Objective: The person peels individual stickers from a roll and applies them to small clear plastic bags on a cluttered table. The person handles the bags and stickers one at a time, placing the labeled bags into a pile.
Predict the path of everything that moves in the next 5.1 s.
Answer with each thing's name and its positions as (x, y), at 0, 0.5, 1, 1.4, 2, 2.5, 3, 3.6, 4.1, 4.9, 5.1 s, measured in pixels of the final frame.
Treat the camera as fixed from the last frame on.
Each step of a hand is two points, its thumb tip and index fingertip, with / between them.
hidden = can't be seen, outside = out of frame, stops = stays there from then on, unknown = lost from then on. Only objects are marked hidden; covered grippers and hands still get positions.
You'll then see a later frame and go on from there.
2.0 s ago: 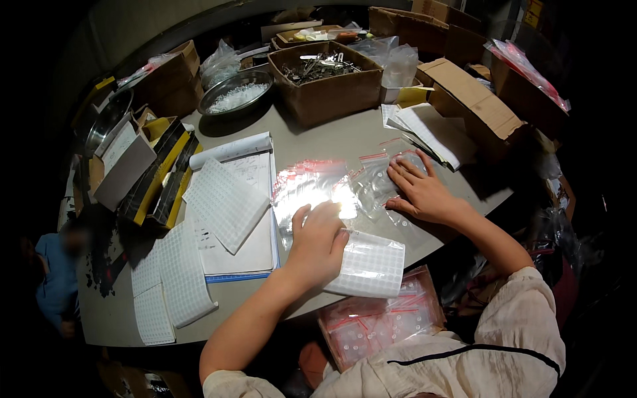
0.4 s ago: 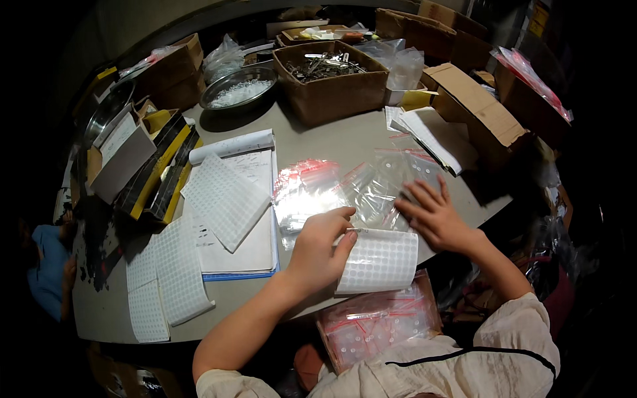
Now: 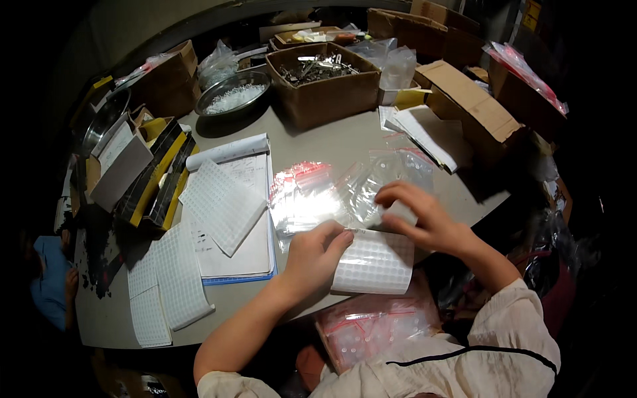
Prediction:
white sheet of round stickers: (372, 262) (378, 271) (372, 267) (370, 267) (370, 261) (371, 266) (366, 250) (356, 248) (354, 251) (362, 264) (370, 281)
small clear zip bag: (384, 185) (384, 185) (379, 183) (379, 171) (372, 166) (372, 166) hidden hidden hidden hidden hidden
small clear zip bag: (362, 197) (362, 197) (362, 197) (362, 197) (362, 197) (362, 197) (366, 171) (368, 164) stops
left hand: (347, 237)/(344, 236) (350, 237)/(349, 244) (352, 241)/(351, 238) (351, 239)/(347, 240) (346, 232)/(343, 235) (345, 233)/(345, 238) (335, 219)/(334, 220) (341, 231)/(340, 224) (340, 232)/(335, 225) (351, 247)/(351, 235) (357, 257)/(356, 245)
right hand: (394, 221)/(383, 198) (373, 244)/(364, 234) (373, 185)/(373, 177) (378, 180)/(376, 171) (368, 215)/(362, 198) (370, 224)/(357, 213) (370, 180)/(372, 162) (391, 228)/(393, 219) (387, 210)/(376, 199) (371, 208)/(372, 202) (363, 209)/(368, 198)

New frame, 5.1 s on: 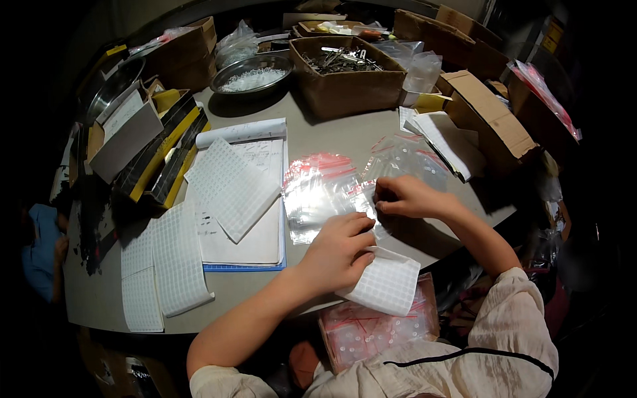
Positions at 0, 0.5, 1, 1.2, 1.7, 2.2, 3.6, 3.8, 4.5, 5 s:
white sheet of round stickers: (380, 281) (376, 272) (387, 237) (385, 242) (383, 260) (376, 267) (377, 270) (376, 264) (374, 266) (381, 269)
small clear zip bag: (367, 202) (376, 199) (376, 199) (376, 199) (376, 199) (376, 199) (388, 167) (384, 168) (384, 168) hidden
left hand: (369, 255)/(370, 243) (359, 246)/(362, 230) (371, 234)/(365, 235) (373, 242)/(368, 230) (372, 235)/(374, 236) (369, 240)/(366, 236) (367, 243)/(363, 237) (368, 236)/(361, 232) (363, 229)/(358, 232) (368, 242)/(366, 237)
right hand: (378, 207)/(382, 197) (402, 190)/(408, 182) (406, 228)/(402, 219) (405, 226)/(398, 214) (401, 240)/(394, 235) (391, 242)/(387, 232) (385, 173)/(391, 163) (385, 218)/(383, 201) (386, 236)/(382, 226) (359, 191)/(363, 180)

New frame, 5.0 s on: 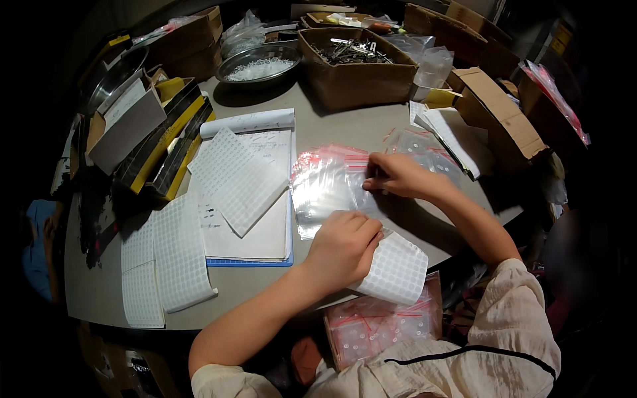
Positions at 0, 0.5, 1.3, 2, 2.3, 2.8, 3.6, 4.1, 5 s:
white sheet of round stickers: (389, 268) (387, 280) (386, 290) (391, 274) (390, 260) (388, 262) (389, 275) (386, 276) (383, 286)
small clear zip bag: (366, 191) (389, 205) (412, 224) (415, 200) (423, 171) (420, 170) hidden hidden hidden
small clear zip bag: hidden (372, 185) (372, 185) (372, 185) (372, 185) (372, 185) (367, 184) (388, 205) (385, 215)
small clear zip bag: hidden hidden hidden hidden hidden hidden hidden (400, 201) (423, 202)
left hand: (376, 239)/(374, 233) (367, 244)/(366, 237) (374, 255)/(371, 247) (375, 246)/(375, 235) (372, 229)/(368, 226) (370, 226)/(366, 231) (376, 239)/(374, 232) (365, 241)/(365, 235) (368, 247)/(369, 242)
right hand: (366, 186)/(371, 174) (405, 235)/(401, 205) (423, 248)/(430, 231) (414, 203)/(410, 192) (414, 186)/(415, 173) (386, 228)/(384, 216) (375, 182)/(377, 174) (402, 245)/(402, 220) (417, 217)/(420, 189)

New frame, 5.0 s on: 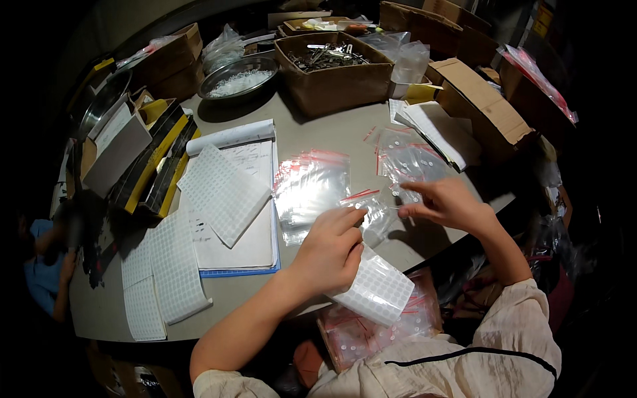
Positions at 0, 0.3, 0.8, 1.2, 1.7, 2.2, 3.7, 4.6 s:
white sheet of round stickers: (373, 286) (374, 296) (375, 258) (370, 267) (364, 264) (370, 272) (362, 255) (372, 278)
small clear zip bag: (406, 199) (398, 199) (384, 198) (379, 197) (379, 197) (379, 197) (379, 197) hidden
left hand: (355, 248)/(356, 243) (361, 258)/(362, 251) (351, 226)/(348, 221) (363, 240)/(364, 234) (360, 237)/(359, 232) (368, 249)/(365, 243) (350, 231)/(344, 226) (364, 256)/(364, 241)
right hand: (404, 214)/(405, 186) (382, 219)/(373, 205) (398, 213)/(403, 198) (398, 246)/(397, 238) (395, 239)/(388, 234) (369, 219)/(368, 210) (390, 213)/(389, 203) (356, 190)/(362, 179)

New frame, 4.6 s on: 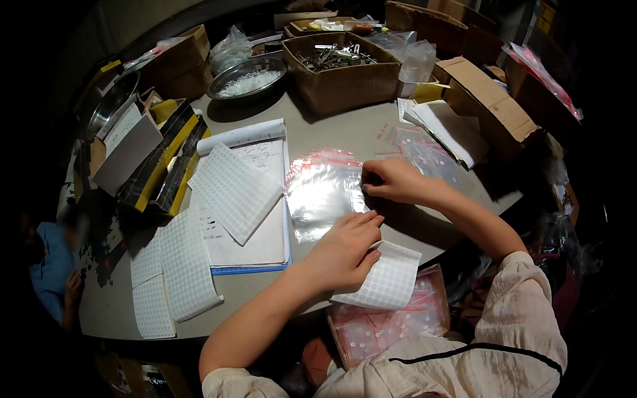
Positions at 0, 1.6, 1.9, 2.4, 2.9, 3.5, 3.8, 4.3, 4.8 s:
white sheet of round stickers: (382, 276) (375, 262) (387, 280) (388, 280) (387, 279) (387, 276) (387, 276) (386, 276) (383, 273)
small clear zip bag: (350, 188) (393, 196) hidden hidden hidden hidden hidden hidden hidden
small clear zip bag: hidden (347, 185) (358, 194) (358, 194) (359, 194) (367, 186) (365, 189) (378, 192) (387, 191)
left hand: (374, 254)/(374, 239) (362, 242)/(356, 229) (377, 263)/(374, 249) (381, 262)/(374, 255) (377, 259)/(372, 251) (378, 257)/(374, 245) (378, 257)/(373, 247) (376, 257)/(370, 247) (374, 253)/(369, 242)
right hand: (365, 189)/(371, 178) (397, 199)/(395, 187) (394, 193)/(394, 181) (358, 184)/(355, 168) (358, 196)/(371, 183) (380, 192)/(355, 168) (380, 194)/(371, 175) (413, 196)/(370, 166) (409, 191)/(379, 167)

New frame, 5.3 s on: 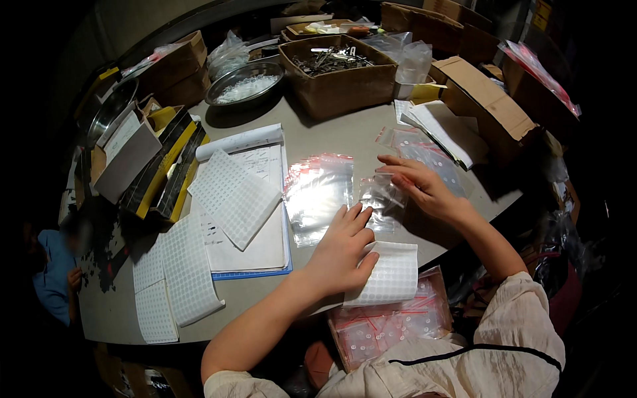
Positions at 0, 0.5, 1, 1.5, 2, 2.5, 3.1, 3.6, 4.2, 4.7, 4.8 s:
white sheet of round stickers: (384, 274) (386, 259) (392, 258) (388, 245) (388, 249) (385, 259) (383, 260) (380, 265) (366, 267) (373, 267) (372, 267)
small clear zip bag: (392, 191) (409, 192) (410, 188) (410, 188) (410, 188) (410, 188) (410, 188) (410, 188) (410, 188) hidden hidden
left hand: (373, 256)/(367, 243) (373, 245)/(367, 234) (380, 244)/(368, 236) (373, 239)/(370, 223) (378, 246)/(374, 224) (372, 231)/(378, 230) (372, 230)/(373, 227) (369, 235)/(365, 229) (362, 232)/(357, 230) (366, 235)/(363, 234) (366, 235)/(363, 235)
right hand: (395, 181)/(384, 171) (413, 206)/(402, 186) (405, 233)/(397, 239) (406, 234)/(399, 215) (403, 232)/(397, 215) (394, 237)/(391, 221) (394, 236)/(394, 228) (399, 244)/(385, 223) (393, 241)/(382, 234) (377, 198)/(380, 199) (374, 199)/(379, 196)

